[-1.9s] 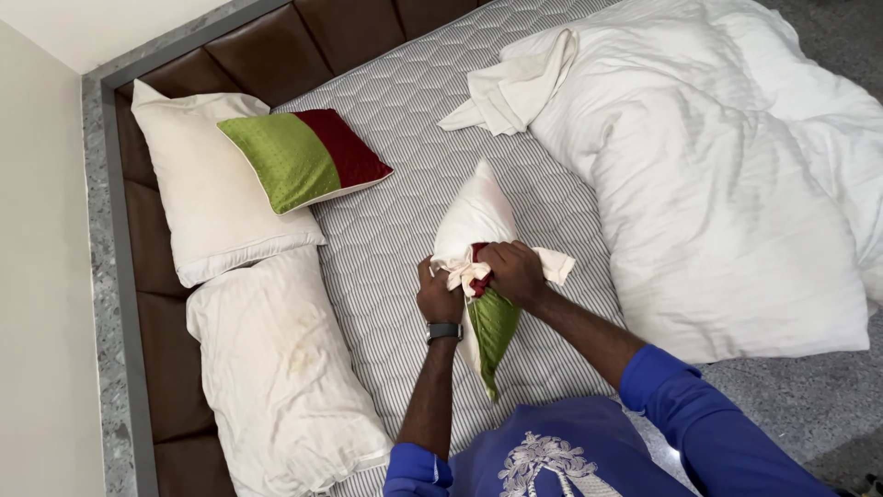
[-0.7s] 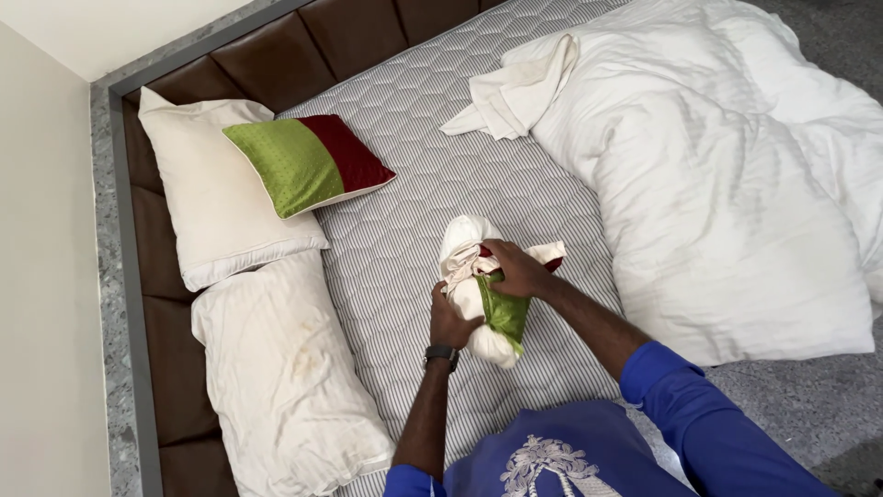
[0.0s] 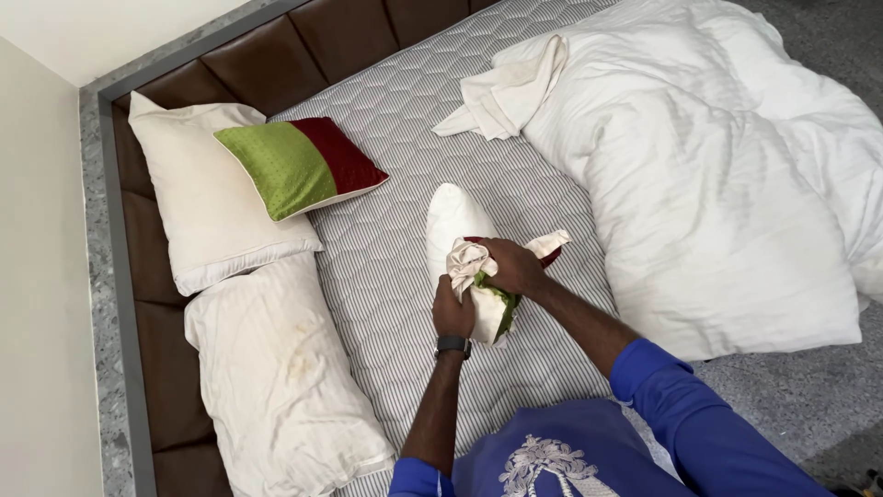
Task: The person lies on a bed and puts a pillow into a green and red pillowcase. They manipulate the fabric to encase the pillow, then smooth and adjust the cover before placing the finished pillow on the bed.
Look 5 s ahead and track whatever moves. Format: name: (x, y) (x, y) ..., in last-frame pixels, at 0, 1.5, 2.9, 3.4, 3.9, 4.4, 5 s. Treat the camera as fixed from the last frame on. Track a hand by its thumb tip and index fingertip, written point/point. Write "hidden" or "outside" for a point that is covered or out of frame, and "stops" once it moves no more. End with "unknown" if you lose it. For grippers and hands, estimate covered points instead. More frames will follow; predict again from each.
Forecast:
green and red cushion cover: (491, 293) (502, 297) (497, 281) (487, 319) (491, 305) (476, 286) (460, 299)
small white cushion insert: (455, 228) (409, 276) (401, 289) stops
left hand: (468, 290)/(458, 283) (489, 308)/(459, 282) (391, 268)/(401, 279) (481, 258)/(482, 260) (469, 249)/(470, 244) (423, 226)/(429, 220) (460, 220)/(451, 238)
right hand: (476, 281)/(474, 251) (497, 237)/(493, 245) (567, 211)/(567, 219) (487, 267)/(482, 255) (496, 259)/(490, 243) (529, 237)/(527, 236) (475, 271)/(469, 239)

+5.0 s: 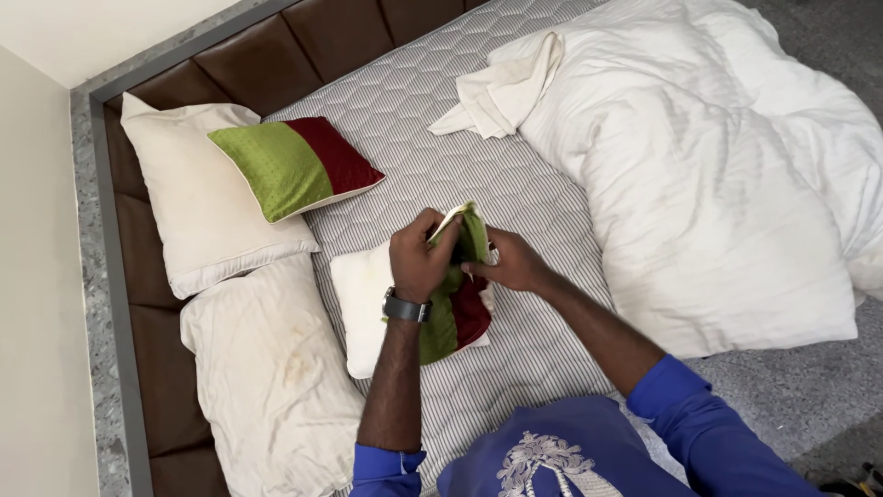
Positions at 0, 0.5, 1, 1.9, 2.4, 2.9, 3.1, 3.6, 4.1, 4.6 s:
green and red cushion cover: (457, 297) (454, 269) (452, 195) (499, 321) (505, 323) (522, 302) (519, 297) (514, 260) (508, 250) (499, 256)
left hand: (456, 217)/(447, 235) (380, 211)/(383, 235) (335, 209)/(331, 201) (417, 321)/(416, 322) (452, 293)/(449, 299) (506, 268)/(510, 255) (510, 272)/(508, 259) (481, 279)/(465, 277) (456, 236)/(440, 224) (448, 213)/(423, 176)
right hand: (472, 268)/(465, 236) (540, 227)/(541, 214) (580, 163)/(581, 154) (585, 282)/(584, 269) (579, 319)/(579, 312) (507, 269)/(502, 242) (502, 255)/(503, 252) (544, 200)/(550, 203) (555, 192)/(559, 189) (518, 239)/(513, 238)

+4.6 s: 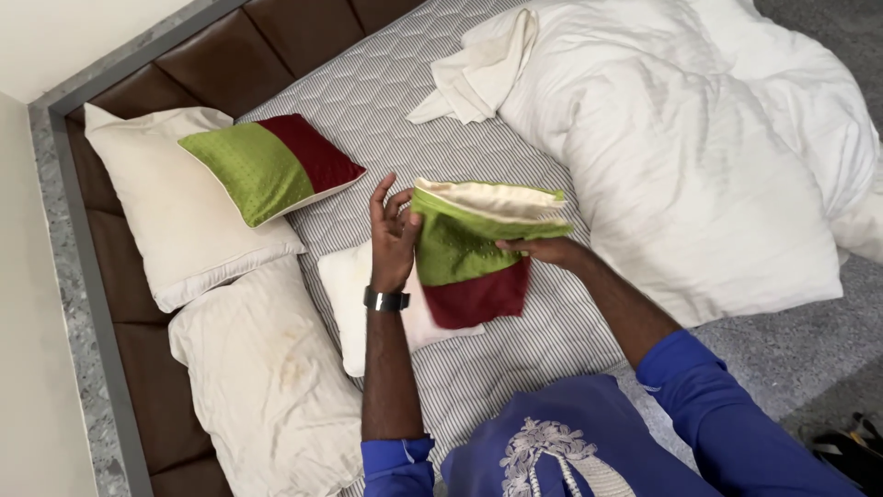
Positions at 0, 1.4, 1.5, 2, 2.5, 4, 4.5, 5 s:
green and red cushion cover: (476, 248) (482, 264) (484, 266) (531, 274) (509, 276) (500, 290) (489, 270) (481, 293)
left hand: (419, 210)/(391, 174) (460, 263)/(453, 250) (458, 263)/(450, 251) (481, 276)/(473, 281) (457, 272)/(436, 258) (439, 266)/(432, 271) (435, 253)/(428, 253) (414, 260)/(444, 254)
right hand: (495, 230)/(491, 229) (530, 211)/(535, 211) (521, 218)/(530, 236) (519, 225)/(512, 219) (528, 237)/(534, 225) (538, 231)/(529, 245) (532, 207)/(517, 189) (512, 257)/(509, 261)

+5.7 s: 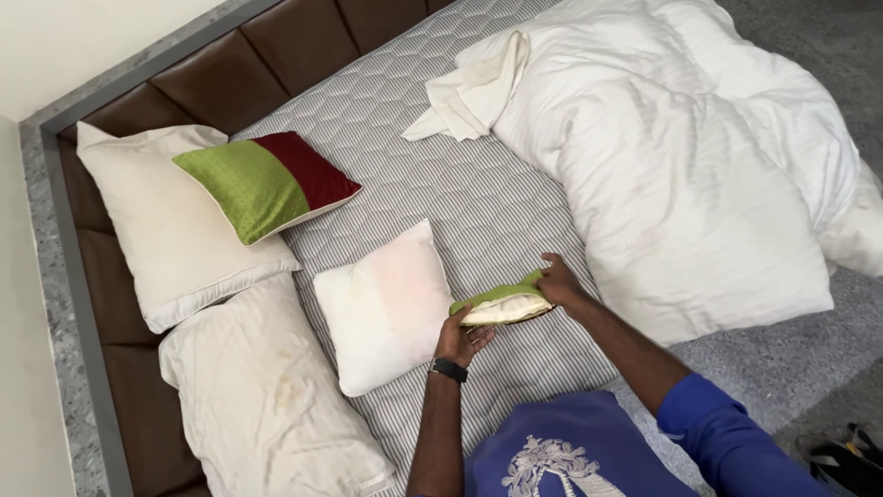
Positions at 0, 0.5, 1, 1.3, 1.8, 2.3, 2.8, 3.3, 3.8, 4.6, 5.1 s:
green and red cushion cover: (502, 302) (493, 306) (503, 315) (522, 317) (519, 227) (497, 224) stops
small white cushion insert: (386, 306) (386, 306) (386, 306) (386, 306) (386, 306) (386, 306) (382, 287) (410, 297) (347, 166) (391, 143) (391, 143)
green and red cushion: (266, 185) (266, 185) (266, 185) (266, 185) (266, 185) (266, 185) (266, 185) (266, 185) (266, 185) (266, 185) (211, 186)
left hand: (468, 304)/(475, 312) (466, 311)/(453, 320) (470, 311)/(466, 317) (484, 320)/(475, 325) (491, 265)/(483, 267) (394, 320)/(360, 352) (401, 323)/(395, 330) (430, 375)/(441, 369) (378, 266)/(356, 280) (220, 257)/(187, 260) (222, 242)/(238, 255)
right hand: (534, 282)/(547, 258) (528, 301)/(516, 281) (535, 317)/(523, 309) (554, 301)/(544, 299) (566, 249)/(554, 243) (597, 301)/(592, 295) (531, 299)/(529, 298) (493, 311)/(492, 282) (466, 192)/(468, 160) (440, 241)/(423, 212) (418, 234)/(409, 212)

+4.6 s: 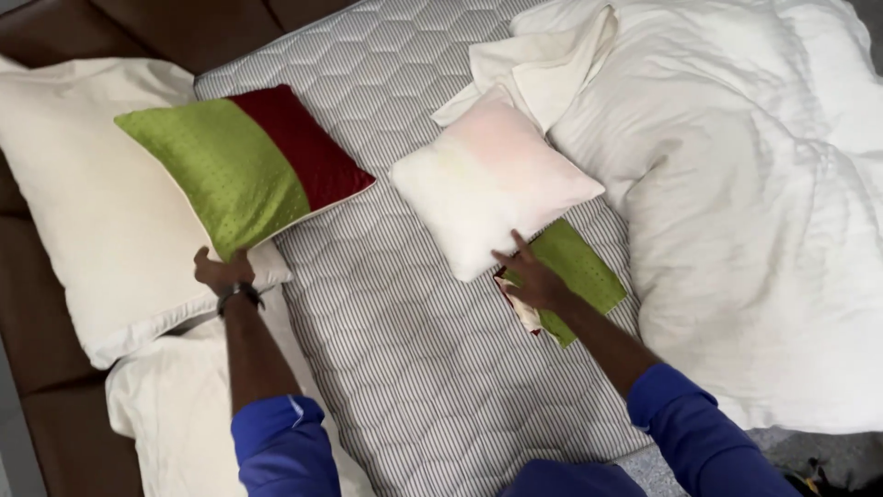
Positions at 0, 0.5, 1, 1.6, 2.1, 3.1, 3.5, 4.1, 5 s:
green and red cushion: (248, 166) (241, 175) (388, 369) (448, 400) (450, 314) (491, 312) (498, 381) (476, 379) (495, 375)
left hand: (239, 243)/(202, 244) (249, 252)/(266, 268) (459, 425)/(467, 434) (384, 440)/(341, 422) (427, 373)/(401, 346) (470, 438)/(455, 417) (503, 469)/(503, 410) (458, 384)/(462, 412) (518, 438)/(492, 402)
right hand: (502, 289)/(490, 252) (478, 276)/(471, 244) (463, 375)/(460, 326) (498, 356)/(499, 351) (512, 312)/(528, 282) (518, 369)/(517, 365) (505, 402)/(493, 387) (533, 381)/(528, 347) (525, 420)/(480, 404)

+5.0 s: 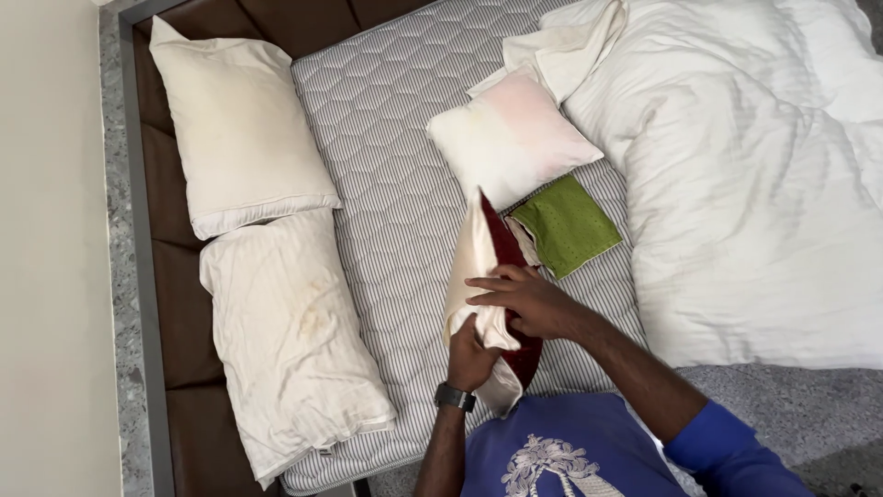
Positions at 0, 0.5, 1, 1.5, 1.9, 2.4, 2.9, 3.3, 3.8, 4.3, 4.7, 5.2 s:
green and red cushion: (491, 293) (473, 275) (463, 307) (491, 300) (506, 288) (515, 296) (512, 298) stops
left hand: (510, 345)/(488, 319) (468, 321)/(476, 304) (457, 277)/(468, 280) (448, 318)/(431, 276) (470, 288)/(443, 278) (474, 317)/(462, 290) (502, 322)/(472, 291) (488, 311)/(457, 298) (498, 315)/(466, 300) (466, 303)/(459, 302) (454, 303)/(458, 307) (475, 306)/(464, 307)
right hand: (515, 322)/(474, 304) (505, 292)/(489, 284) (488, 283)/(503, 289) (541, 272)/(516, 248) (524, 266)/(519, 232) (545, 255)/(542, 249) (544, 253)/(547, 252) (529, 292)/(510, 265) (521, 270)/(517, 258) (516, 272)/(510, 265) (496, 317)/(503, 270) (499, 284)/(503, 269)

